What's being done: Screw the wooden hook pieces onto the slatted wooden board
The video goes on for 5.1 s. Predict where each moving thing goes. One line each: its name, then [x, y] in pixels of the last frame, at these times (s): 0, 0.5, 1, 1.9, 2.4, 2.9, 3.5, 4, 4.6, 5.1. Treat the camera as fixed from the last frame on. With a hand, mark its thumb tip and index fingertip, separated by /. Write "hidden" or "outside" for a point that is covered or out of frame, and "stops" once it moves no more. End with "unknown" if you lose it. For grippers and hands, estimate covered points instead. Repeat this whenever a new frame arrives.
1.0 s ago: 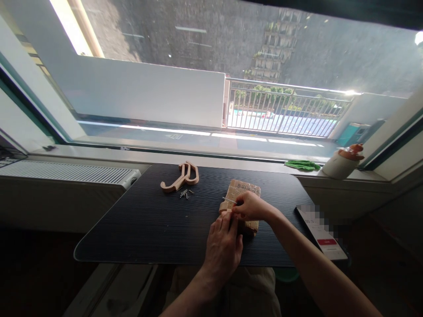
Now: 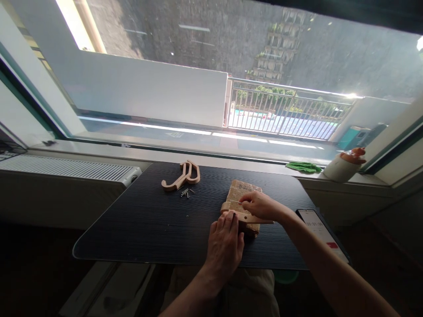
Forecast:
left hand: [240, 233]/[239, 213] [239, 232]/[241, 214] [239, 231]/[241, 213] [238, 230]/[240, 218] [236, 227]/[239, 214] stops
right hand: [244, 205]/[240, 208] [247, 211]/[244, 214] [244, 210]/[247, 215] [239, 209]/[243, 216] [241, 204]/[243, 208] [242, 205]/[243, 206] [238, 201]/[240, 207] [240, 203]/[240, 204] [234, 204]/[240, 208] [237, 201]/[241, 205]

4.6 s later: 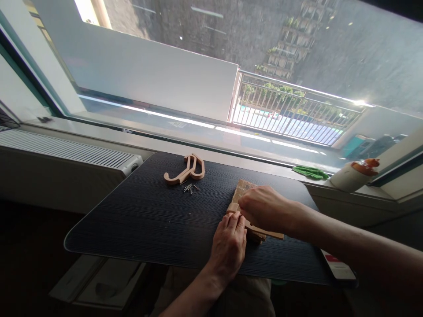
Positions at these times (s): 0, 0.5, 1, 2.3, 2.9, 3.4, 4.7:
right hand: [247, 210]/[252, 215] [251, 207]/[253, 211] [259, 206]/[251, 205] [250, 205]/[254, 205] [252, 209]/[253, 209] [257, 207]/[251, 206] [256, 207]/[257, 204]

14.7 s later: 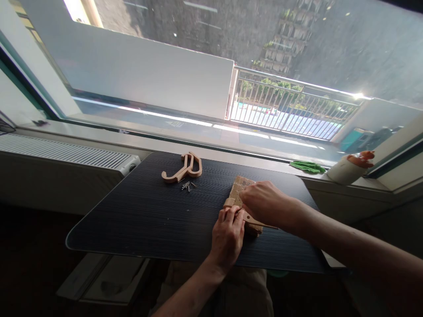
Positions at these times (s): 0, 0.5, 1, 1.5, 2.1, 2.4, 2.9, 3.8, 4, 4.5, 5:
black-handled screwdriver: [244, 205] [271, 210] [269, 206] [276, 208] [272, 212] [270, 210] [281, 206] [282, 202] [287, 208] [265, 213] [260, 210]
wooden hook piece: [249, 218] [250, 219] [251, 218] [256, 221] [256, 222] [257, 220] [258, 220] [261, 220] [260, 219] stops
slatted wooden board: [246, 204] [246, 204] [251, 205] [258, 207] [261, 207] stops
small metal screw: hidden [238, 213] [244, 215] [250, 216] stops
left hand: [243, 224]/[246, 213] [230, 210]/[231, 200] [240, 207]/[233, 202] [241, 225]/[245, 206] [247, 220]/[247, 215] [248, 220]/[246, 217] [247, 220]/[246, 216] [248, 221]/[247, 216] stops
right hand: [248, 203]/[251, 207] [275, 212]/[273, 217] [269, 213]/[269, 215] [270, 209]/[267, 210] [270, 209]/[266, 209] [270, 205]/[266, 210] [272, 205]/[268, 206] [285, 208]/[276, 201] [280, 210]/[271, 204] [266, 216]/[263, 219] [265, 215]/[256, 215]

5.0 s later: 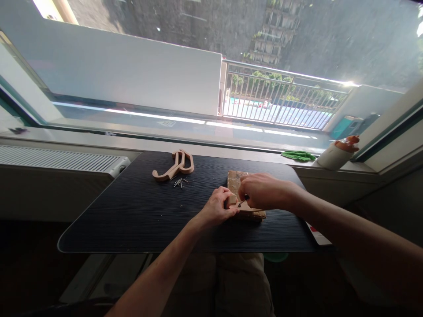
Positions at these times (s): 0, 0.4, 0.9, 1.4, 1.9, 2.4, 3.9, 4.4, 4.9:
right hand: [251, 201]/[244, 202] [250, 201]/[246, 199] [251, 195]/[247, 193] [246, 197]/[244, 194] [245, 196]/[245, 194] [250, 193]/[246, 193] [246, 195]/[245, 194] [251, 195]/[246, 195] [249, 200]/[246, 195]

